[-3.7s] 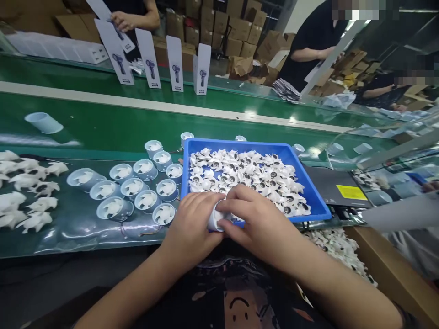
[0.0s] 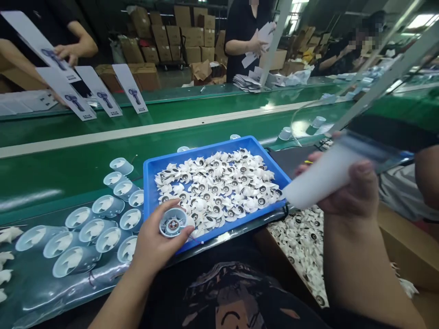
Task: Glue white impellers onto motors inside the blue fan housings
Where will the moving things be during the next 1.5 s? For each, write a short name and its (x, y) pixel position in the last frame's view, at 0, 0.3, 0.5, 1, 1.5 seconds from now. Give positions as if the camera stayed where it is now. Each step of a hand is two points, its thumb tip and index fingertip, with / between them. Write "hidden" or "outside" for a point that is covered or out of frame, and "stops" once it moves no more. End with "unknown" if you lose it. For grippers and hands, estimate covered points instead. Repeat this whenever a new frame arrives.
light blue fan housing with motor: (174, 224) (178, 223) (179, 220) (186, 219) (182, 230)
white glue bottle with green and black cap: (340, 171) (322, 152) (305, 133) (305, 133) hidden
left hand: (196, 223)/(187, 200) (191, 224)/(185, 207) (191, 224)/(187, 208) (195, 225)/(190, 205) (198, 240)/(190, 211)

